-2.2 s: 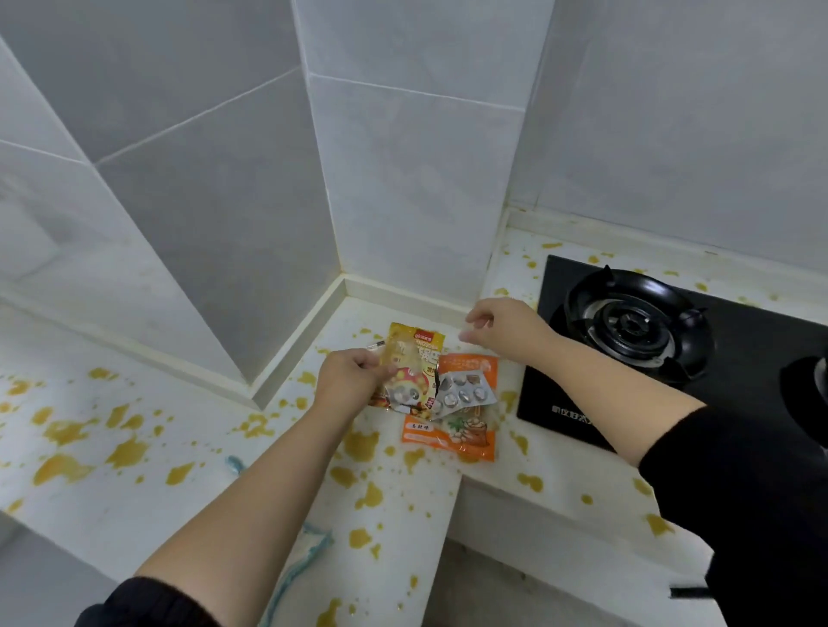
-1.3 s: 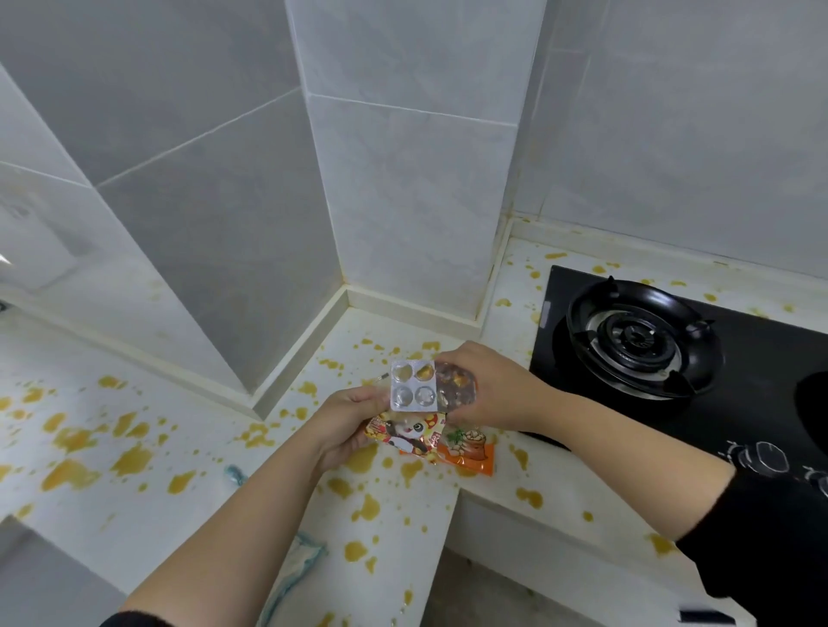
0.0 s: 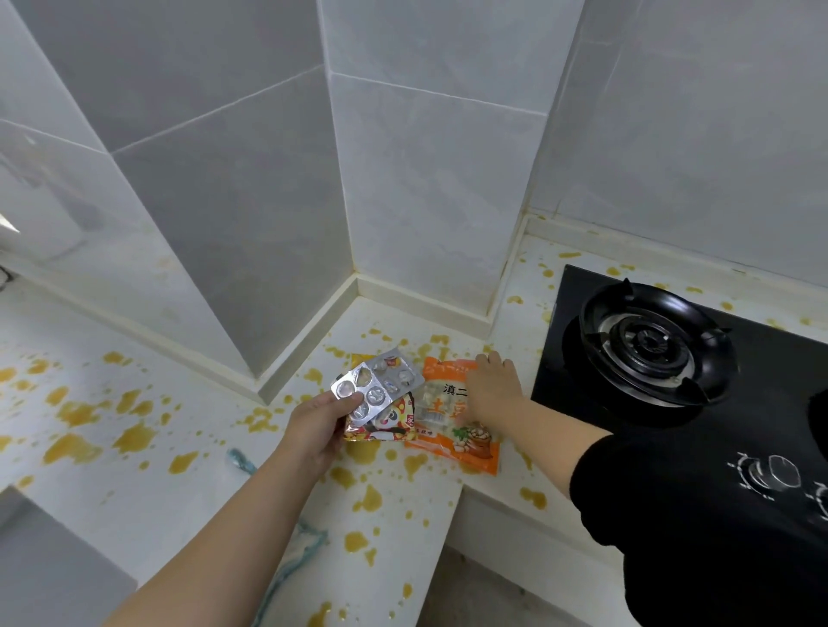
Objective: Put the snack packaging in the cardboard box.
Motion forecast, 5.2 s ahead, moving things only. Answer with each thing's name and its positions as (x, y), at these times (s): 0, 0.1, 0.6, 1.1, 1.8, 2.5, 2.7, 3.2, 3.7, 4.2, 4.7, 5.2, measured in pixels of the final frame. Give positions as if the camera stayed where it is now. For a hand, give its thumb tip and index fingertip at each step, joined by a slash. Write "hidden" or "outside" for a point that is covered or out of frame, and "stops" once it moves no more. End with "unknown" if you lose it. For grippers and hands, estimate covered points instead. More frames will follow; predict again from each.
yellow snack packet: (380, 408) (379, 413) (359, 427) (347, 446) (381, 445) (373, 488) (258, 601) hidden hidden hidden hidden hidden
silver blister pack: (376, 381) (375, 386) (353, 397) (343, 415) hidden hidden hidden hidden hidden hidden hidden hidden
orange and clear snack bag: (453, 411) (454, 411) (456, 407) (454, 374) (405, 386) (352, 417) (209, 520) hidden hidden hidden hidden hidden
left hand: (362, 401)/(367, 393) (360, 405)/(366, 397) (340, 416)/(345, 410) (333, 426)/(335, 422) (372, 410)/(388, 415) (329, 461)/(325, 464) (179, 584)/(180, 580) unknown
right hand: (454, 421)/(474, 386) (456, 414)/(475, 387) (443, 475)/(461, 453) (454, 414)/(449, 425) (446, 445)/(419, 443) (387, 407)/(404, 358) (254, 513)/(253, 509) unknown

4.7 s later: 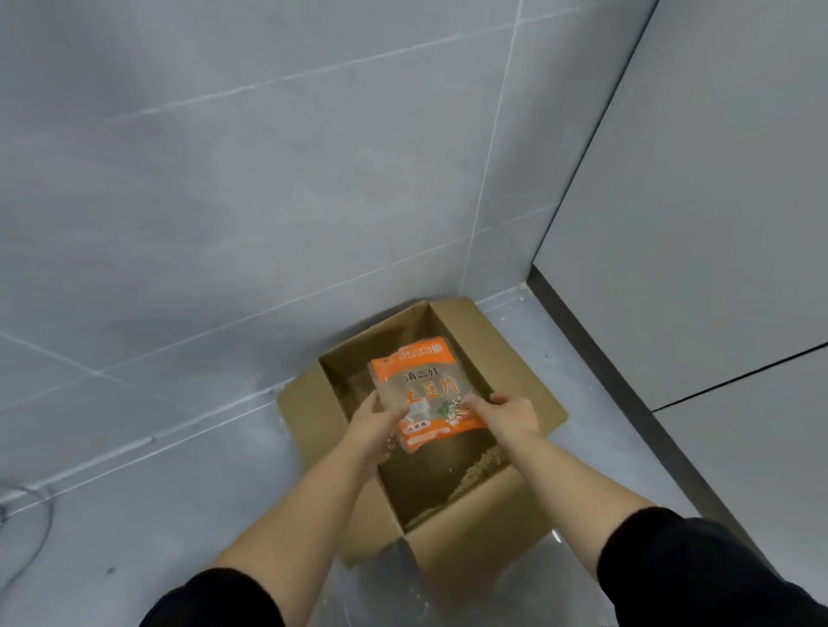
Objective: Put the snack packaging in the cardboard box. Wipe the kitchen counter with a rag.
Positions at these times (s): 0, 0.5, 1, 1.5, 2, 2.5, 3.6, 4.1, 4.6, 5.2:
yellow snack packet: (417, 438) (386, 417) stops
orange and clear snack bag: (426, 392) (433, 369) stops
left hand: (408, 409)/(404, 396) (427, 296)/(425, 260) unknown
right hand: (461, 392)/(483, 397) (552, 295)/(555, 296) unknown

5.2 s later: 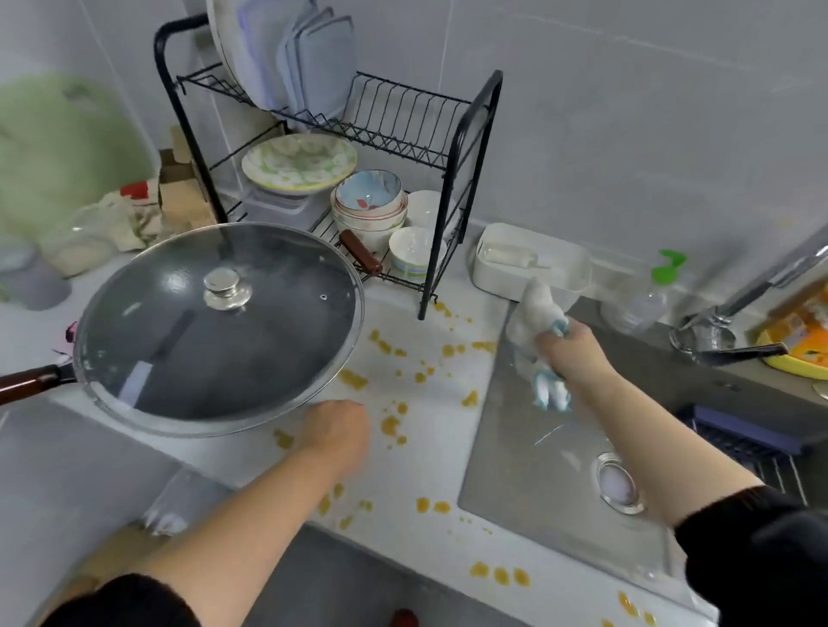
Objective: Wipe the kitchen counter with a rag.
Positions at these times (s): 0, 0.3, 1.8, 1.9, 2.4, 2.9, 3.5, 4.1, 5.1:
white rag with teal trim: (540, 339) (465, 318) (461, 315) (460, 315) (470, 329) (436, 362) (387, 364) (354, 418) (368, 409)
left hand: (351, 420)/(352, 419) (353, 416)/(344, 421) (379, 433)/(350, 420) (380, 435)/(350, 418) (379, 439)/(351, 399) (358, 428)/(348, 389) (284, 495)/(247, 461) (292, 507)/(244, 464) (293, 504)/(233, 437)
right hand: (547, 343)/(535, 334) (460, 304)/(460, 277) (446, 306)/(434, 292) (451, 310)/(433, 293) (446, 346)/(431, 317) (429, 340)/(411, 317) (357, 403)/(338, 364) (338, 457)/(289, 433) (365, 443)/(323, 428)

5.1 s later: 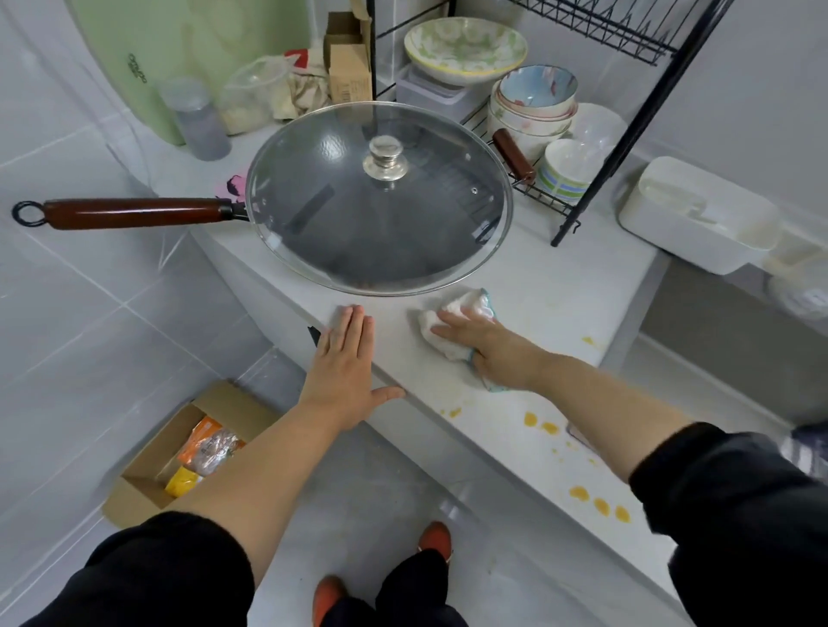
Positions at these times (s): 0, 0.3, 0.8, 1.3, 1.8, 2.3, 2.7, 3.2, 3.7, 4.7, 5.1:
white rag with teal trim: (463, 331) (463, 381) (460, 353) (465, 401) (628, 286) (565, 282) (550, 318) (574, 343) (516, 420) (561, 371) (556, 319)
left hand: (406, 383)/(362, 308) (395, 394)/(365, 311) (386, 397)/(368, 313) (360, 369)/(371, 311) (470, 349)/(460, 330) (461, 345)/(463, 321) (460, 344)/(463, 320) (462, 345)/(470, 312) (455, 339)/(464, 314) (480, 356)/(485, 314) (472, 361)/(472, 320)
right hand: (481, 348)/(440, 325) (486, 417)/(429, 404) (482, 376)/(431, 349) (484, 436)/(430, 417) (621, 284)/(596, 259) (576, 313)/(541, 286) (571, 350)/(530, 317) (573, 372)/(543, 330) (501, 461)/(484, 402) (542, 390)/(529, 344) (545, 340)/(527, 299)

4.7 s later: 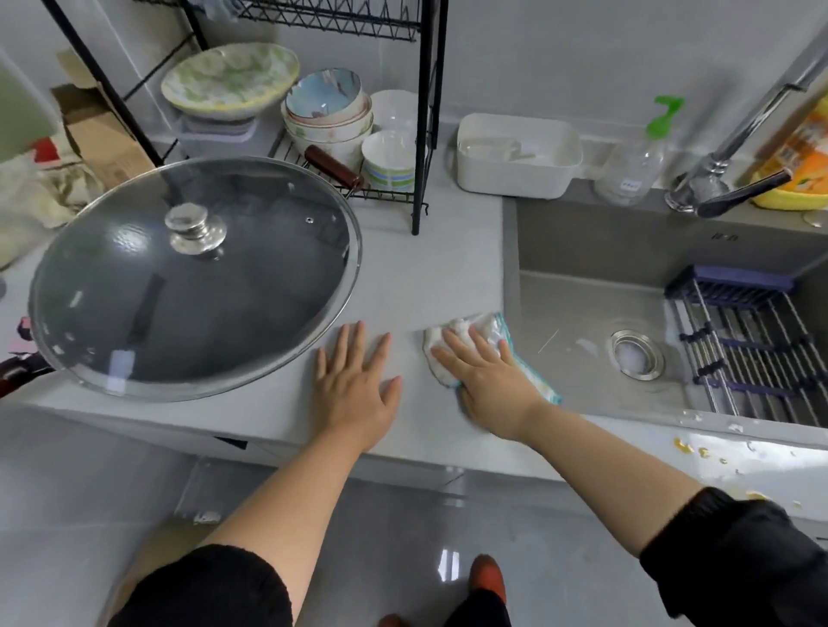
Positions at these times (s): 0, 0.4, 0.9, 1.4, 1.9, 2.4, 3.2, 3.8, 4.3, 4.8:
white rag with teal trim: (474, 350) (449, 303) (444, 301) (444, 308) (438, 277) (543, 435) (774, 458) (782, 461) (791, 458) outside
left hand: (396, 376)/(383, 331) (392, 382)/(374, 342) (396, 377)/(375, 333) (395, 377)/(373, 334) (389, 375)/(376, 331) (472, 407)/(460, 372) (621, 456)/(591, 418) (622, 456)/(596, 416) (721, 475)/(674, 417) outside
right hand: (466, 377)/(436, 340) (448, 327)/(415, 296) (445, 325)/(409, 295) (453, 335)/(411, 310) (433, 301)/(404, 268) (550, 475)/(502, 432) (762, 487)/(711, 434) (748, 485)/(712, 439) (795, 494)/(733, 451) outside

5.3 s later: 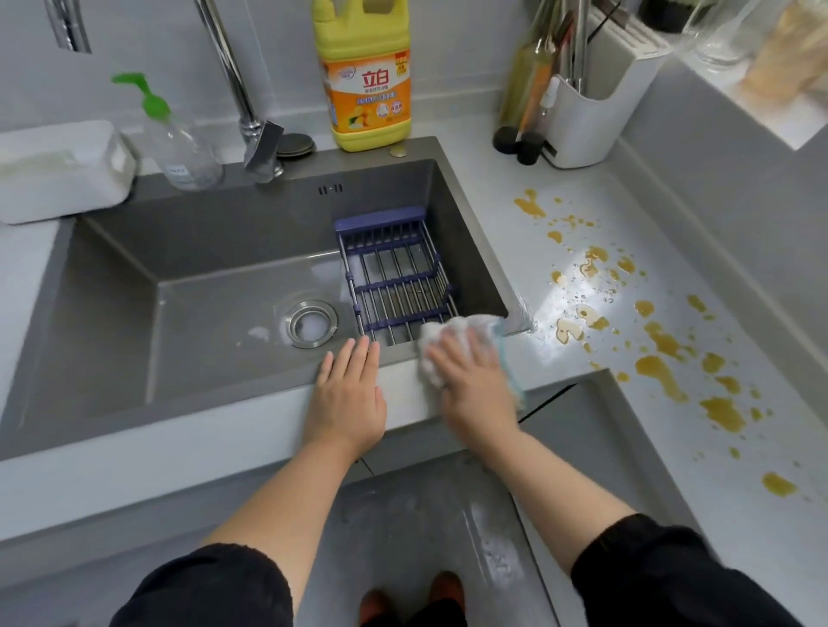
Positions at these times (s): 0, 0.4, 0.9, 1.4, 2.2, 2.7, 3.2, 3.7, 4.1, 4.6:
white rag with teal trim: (466, 352) (550, 356) (499, 355) (562, 320) (509, 177) (521, 183) (523, 191) (559, 214) (575, 204) (616, 218)
left hand: (376, 392)/(368, 363) (379, 384)/(375, 338) (380, 384)/(374, 338) (449, 333)/(443, 291) (491, 222)/(474, 192) stops
right hand: (441, 376)/(428, 346) (539, 381)/(522, 355) (492, 386)/(467, 361) (572, 292)/(542, 271) (510, 188)/(482, 176) (513, 198)/(494, 177) (520, 204)/(498, 188) (562, 228)/(539, 204) (573, 220)/(559, 199) (615, 228)/(595, 213)

